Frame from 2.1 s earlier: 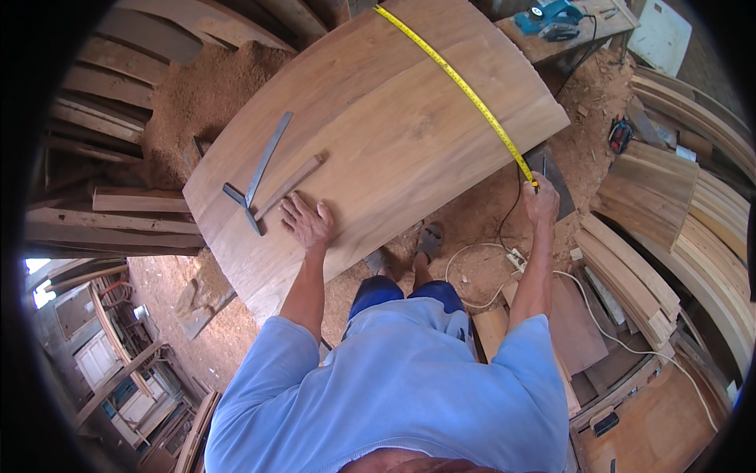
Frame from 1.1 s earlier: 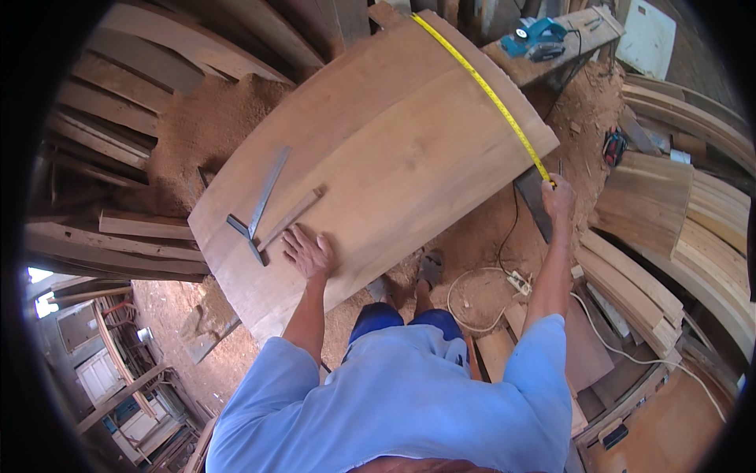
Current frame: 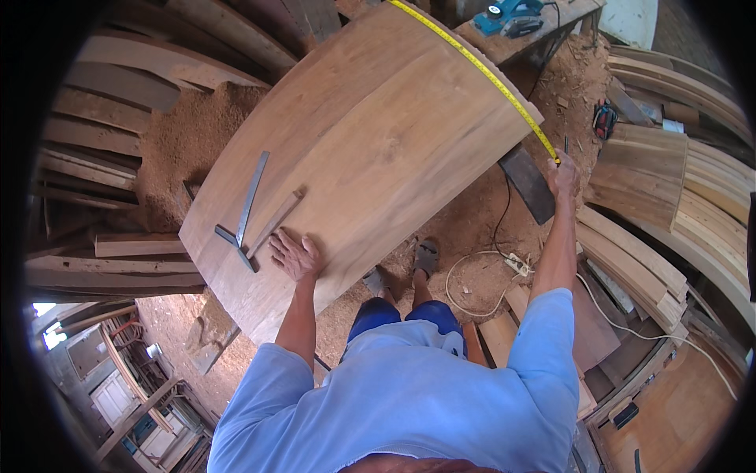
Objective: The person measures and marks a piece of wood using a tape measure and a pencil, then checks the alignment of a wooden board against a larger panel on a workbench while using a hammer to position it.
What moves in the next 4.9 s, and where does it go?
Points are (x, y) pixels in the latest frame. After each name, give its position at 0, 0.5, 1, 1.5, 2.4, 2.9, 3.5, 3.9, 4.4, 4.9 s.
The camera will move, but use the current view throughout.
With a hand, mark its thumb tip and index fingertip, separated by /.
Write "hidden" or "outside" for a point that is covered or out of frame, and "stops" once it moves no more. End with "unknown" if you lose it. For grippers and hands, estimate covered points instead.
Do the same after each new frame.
yellow tape measure: (558, 162) (534, 175) (464, 247) (440, 260) (406, 288) (403, 291) (400, 286) (410, 297) (377, 338) (374, 337)
dark pencil: (566, 144) hidden hidden hidden hidden (408, 276) hidden hidden hidden hidden
hammer with wooden handle: (273, 223) (273, 223) (273, 223) (270, 242) (244, 262) stops
right hand: (550, 160)/(557, 149) (528, 174)/(533, 164) (456, 246)/(462, 235) (430, 261)/(436, 246) (396, 288)/(405, 274) (392, 290)/(403, 277) (390, 287)/(399, 273) (401, 297)/(408, 285) (370, 338)/(374, 325) (366, 339)/(369, 326)

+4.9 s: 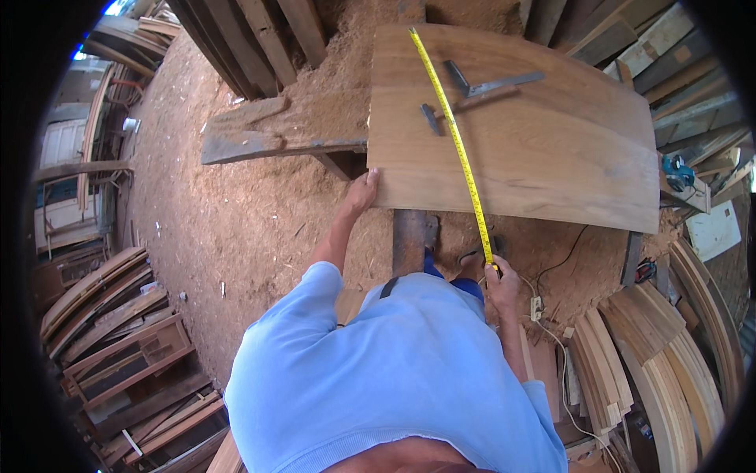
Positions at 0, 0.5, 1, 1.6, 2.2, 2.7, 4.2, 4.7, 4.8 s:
yellow tape measure: (494, 268) (478, 250) (476, 249) (453, 240) (425, 254) (415, 258) (441, 270) (478, 238) (487, 221)
dark pencil: hidden hidden hidden (465, 225) (441, 238) (431, 245) (457, 256) (497, 222) (505, 204)
large wooden panel: (520, 130) (519, 127) (514, 129) (524, 130) (532, 129) (535, 137) (536, 132) (528, 130) (527, 132)
left hand: (374, 168)/(375, 177) (377, 170)/(376, 177) (374, 181)/(374, 188) (386, 183)/(390, 189) (398, 184)/(398, 189) (395, 188)/(398, 198) (389, 155)/(379, 151) (392, 108)/(372, 97) (391, 96)/(371, 85)
right hand: (489, 265)/(494, 257) (473, 247)/(478, 241) (469, 246)/(472, 241) (447, 235)/(453, 232) (418, 248)/(430, 244) (406, 253)/(420, 250) (436, 266)/(444, 260) (472, 233)/(482, 228) (480, 215)/(491, 210)

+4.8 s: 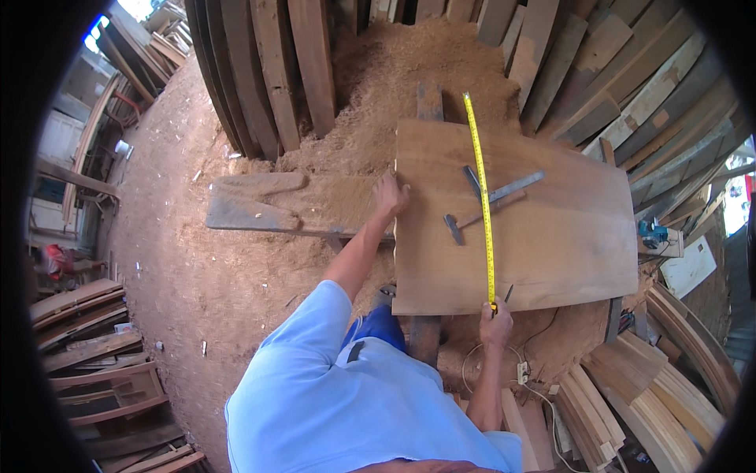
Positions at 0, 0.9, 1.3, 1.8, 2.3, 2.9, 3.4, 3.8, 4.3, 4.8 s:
yellow tape measure: (494, 309) (486, 302) (484, 301) (497, 303) (517, 379) (545, 360) (587, 314) (590, 277) (584, 290) (584, 290)
dark pencil: (509, 293) (503, 289) (503, 287) (516, 291) (539, 322) (559, 351) (596, 304) (603, 260) (604, 288) (604, 288)
large wooden panel: (520, 216) (510, 245) (510, 246) (517, 220) (517, 220) (517, 220) (517, 220) (517, 220) (523, 223) (531, 224)
left hand: (406, 186)/(388, 171) (397, 131)/(393, 140) (407, 136)/(387, 128) (431, 232)/(423, 206) (427, 258)/(417, 228) (430, 248)/(411, 224) (464, 229)/(455, 211) (459, 245)/(451, 230) (520, 279)/(509, 258) (529, 278)/(514, 259)
right hand: (488, 304)/(496, 298) (480, 305)/(488, 305) (478, 299)/(487, 297) (485, 295)/(490, 292) (511, 373)/(512, 370) (540, 354)/(541, 349) (576, 307)/(578, 302) (579, 270)/(584, 263) (620, 270)/(622, 271) (616, 268)/(619, 272)

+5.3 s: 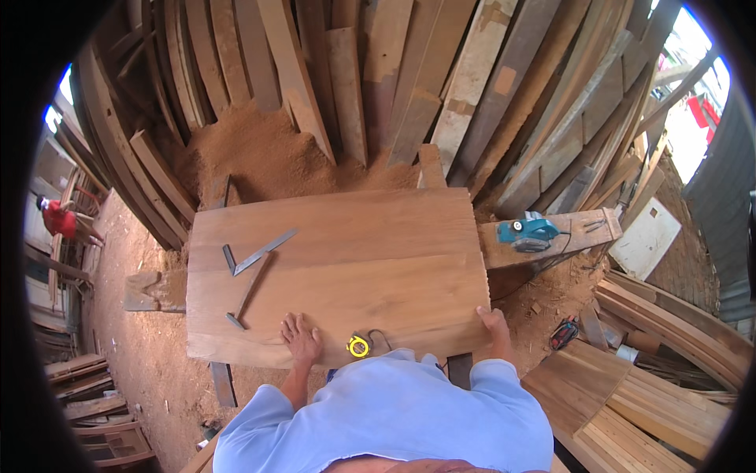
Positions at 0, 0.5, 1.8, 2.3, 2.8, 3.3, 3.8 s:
yellow tape measure: (359, 346) (359, 346) (357, 337) (342, 339) (349, 340) (315, 333) (298, 337)
dark pencil: (386, 343) (386, 343) (353, 312) (348, 316) (344, 321) (301, 322) (290, 329)
left hand: (315, 331)/(297, 315) (318, 331)/(300, 315) (346, 323)/(347, 323) (352, 319)/(359, 324) (265, 319)/(267, 322) (273, 346)/(274, 351) (291, 347)/(293, 346)
right hand: (480, 307)/(489, 311) (487, 293)/(491, 300) (367, 339)/(366, 308) (345, 322)/(355, 303) (371, 328)/(366, 315) (327, 324)/(328, 314) (311, 329)/(312, 318)

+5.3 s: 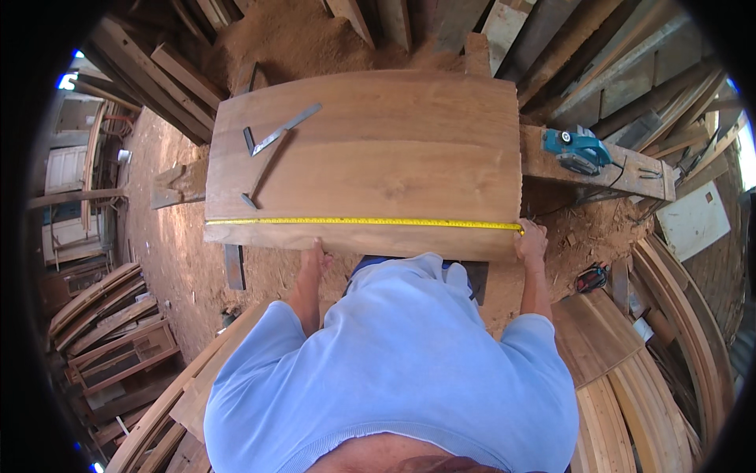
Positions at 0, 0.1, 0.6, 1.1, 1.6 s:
yellow tape measure: (521, 229) (521, 228) (525, 225) (430, 224) (418, 224)
dark pencil: hidden hidden hidden (432, 201) (413, 201)
left hand: (317, 237)/(321, 243) (317, 237)/(320, 243) (325, 237)/(328, 243) (333, 233)/(337, 240) (339, 232)/(333, 242)
right hand: (518, 235)/(521, 221) (517, 234)/(521, 221) (522, 229)/(522, 220) (432, 227)/(432, 219) (414, 229)/(414, 219)

